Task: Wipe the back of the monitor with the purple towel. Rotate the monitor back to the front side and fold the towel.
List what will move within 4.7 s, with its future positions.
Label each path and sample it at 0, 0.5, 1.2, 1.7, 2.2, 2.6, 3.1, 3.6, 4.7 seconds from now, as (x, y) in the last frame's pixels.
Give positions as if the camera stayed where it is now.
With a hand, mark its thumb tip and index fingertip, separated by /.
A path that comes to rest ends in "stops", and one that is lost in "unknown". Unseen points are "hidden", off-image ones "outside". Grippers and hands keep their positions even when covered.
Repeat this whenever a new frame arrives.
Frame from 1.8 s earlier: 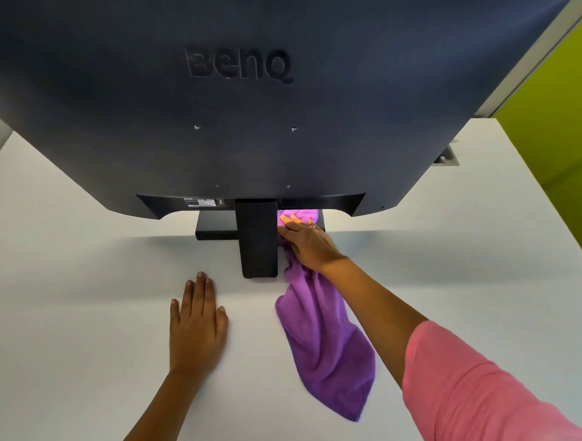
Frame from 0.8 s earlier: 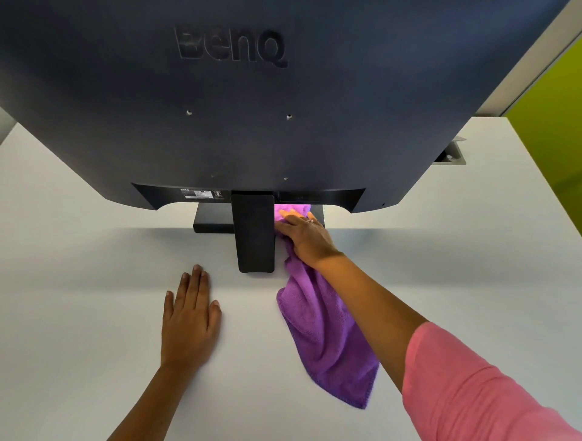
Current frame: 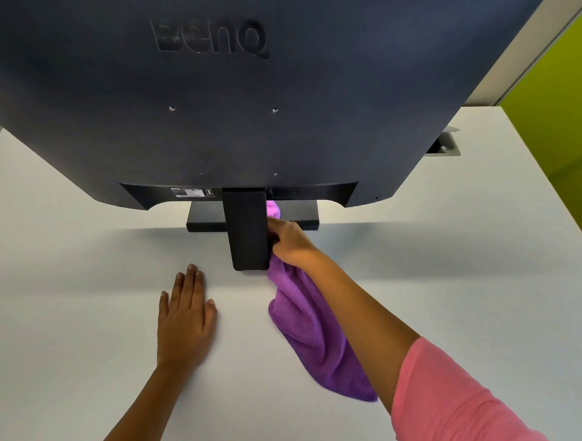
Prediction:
purple towel: (309, 323) (326, 344) (309, 314) (328, 337) (329, 345) (324, 333) (319, 356) (413, 341) (493, 313)
black BenQ monitor: (236, 100) (236, 100) (236, 100) (236, 100) (236, 100) (236, 100) (236, 100) (236, 100) (231, 118)
left hand: (209, 300)/(195, 272) (208, 300)/(194, 272) (209, 301)/(196, 273) (209, 301)/(196, 273) (210, 302)/(195, 272) (209, 301)/(195, 273) (208, 300)/(194, 273) (209, 300)/(193, 272) (222, 18)/outside
right hand: (277, 243)/(258, 223) (292, 259)/(276, 249) (270, 228)/(266, 218) (292, 246)/(279, 241) (290, 252)/(280, 233) (304, 225)/(301, 222) (280, 299)/(298, 262) (397, 315)/(402, 295) outside

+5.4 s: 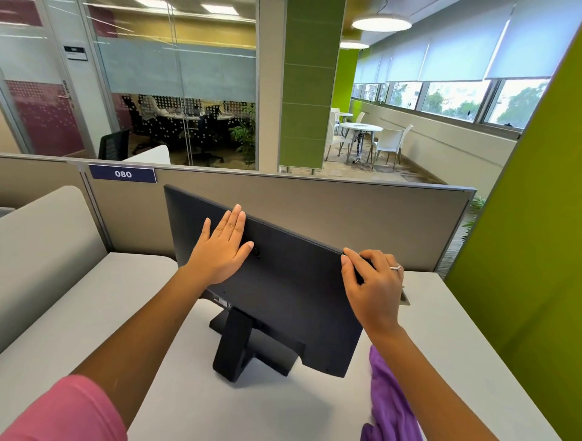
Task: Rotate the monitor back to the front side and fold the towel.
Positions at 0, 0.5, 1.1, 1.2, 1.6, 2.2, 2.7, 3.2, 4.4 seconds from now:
black BenQ monitor: (255, 282) (259, 287) (251, 282) (254, 284) (255, 279) (260, 278) (249, 283) (237, 289) (226, 265)
left hand: (249, 239)/(240, 210) (304, 259)/(300, 230) (362, 294)/(360, 262) (368, 300)/(360, 265) (378, 308)/(362, 269) (369, 312)/(352, 285) (300, 339)/(292, 315) (223, 333)/(232, 312) (100, 228)/(114, 215)
right hand: (349, 256)/(350, 251) (366, 251)/(364, 269) (300, 231)/(282, 226) (281, 238)/(267, 235) (274, 233)/(267, 235) (268, 234)/(262, 236) (247, 234)/(240, 239) (238, 234)/(232, 237) (213, 211)/(212, 206)

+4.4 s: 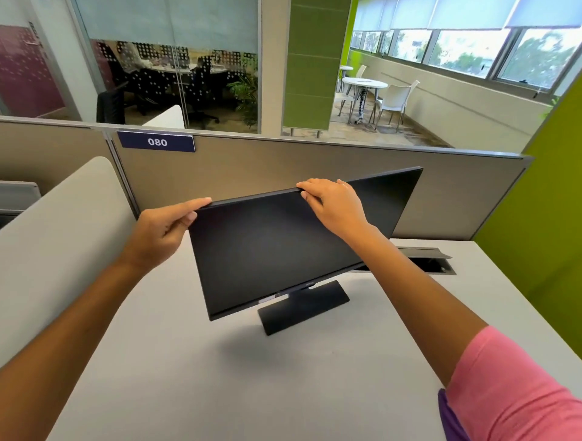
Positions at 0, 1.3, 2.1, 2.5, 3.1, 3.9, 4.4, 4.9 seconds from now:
purple towel: (450, 420) (450, 420) (450, 420) (450, 420) (477, 403) (487, 374) (497, 348) (492, 320)
left hand: (192, 213)/(203, 198) (175, 180)/(191, 177) (174, 189)/(180, 175) (253, 326)/(254, 309) (324, 411)/(316, 381) (427, 317)/(414, 324) (387, 296)/(380, 295) (373, 258)/(353, 271)
right hand: (307, 190)/(299, 184) (405, 191)/(405, 191) (409, 192)/(418, 180) (437, 317)/(451, 304) (449, 400)/(446, 381) (428, 340)/(425, 322) (444, 288)/(453, 289) (459, 274)/(464, 273)

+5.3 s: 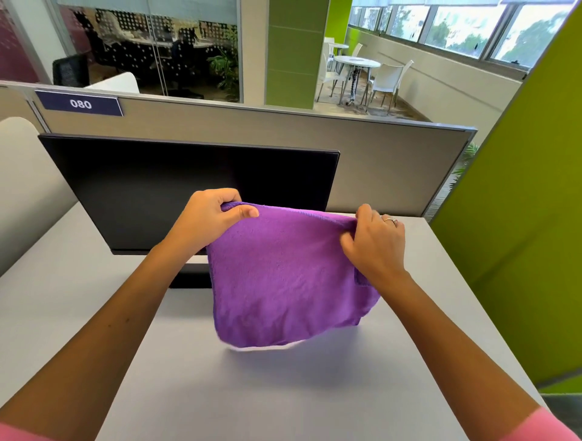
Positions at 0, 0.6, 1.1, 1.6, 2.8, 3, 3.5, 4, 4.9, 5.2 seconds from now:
purple towel: (284, 273) (276, 250) (281, 255) (293, 278) (307, 258) (281, 259) (283, 258) (294, 260) (280, 337) (282, 333)
left hand: (257, 207)/(243, 216) (217, 180)/(219, 180) (220, 193)/(215, 200) (303, 208)/(302, 201) (267, 230)/(258, 232) (274, 191)/(260, 195) (260, 185)/(261, 175) (265, 254)/(270, 249) (256, 311)/(253, 312) (253, 304)/(244, 298)
right hand: (353, 225)/(360, 225) (383, 221)/(375, 217) (359, 202)/(359, 209) (309, 208)/(303, 205) (351, 191)/(342, 188) (363, 192)/(353, 190) (355, 189)/(343, 185) (356, 256)/(345, 252) (314, 311)/(309, 314) (311, 309)/(319, 305)

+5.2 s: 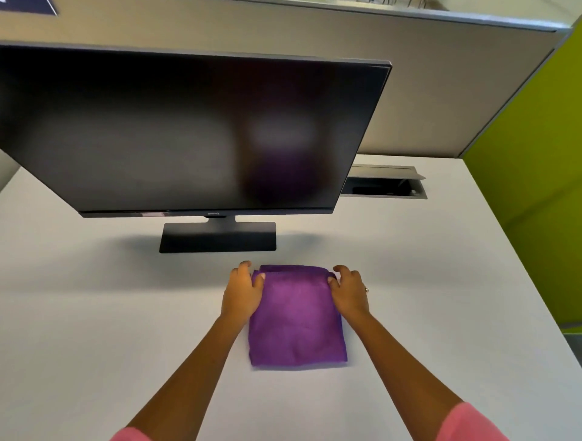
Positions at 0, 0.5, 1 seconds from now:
purple towel: (297, 316) (334, 309) (352, 303)
left hand: (260, 275)/(249, 266) (314, 322)/(306, 295) (356, 337)/(336, 313)
right hand: (329, 278)/(338, 272) (374, 301)/(377, 292) (361, 313)/(377, 289)

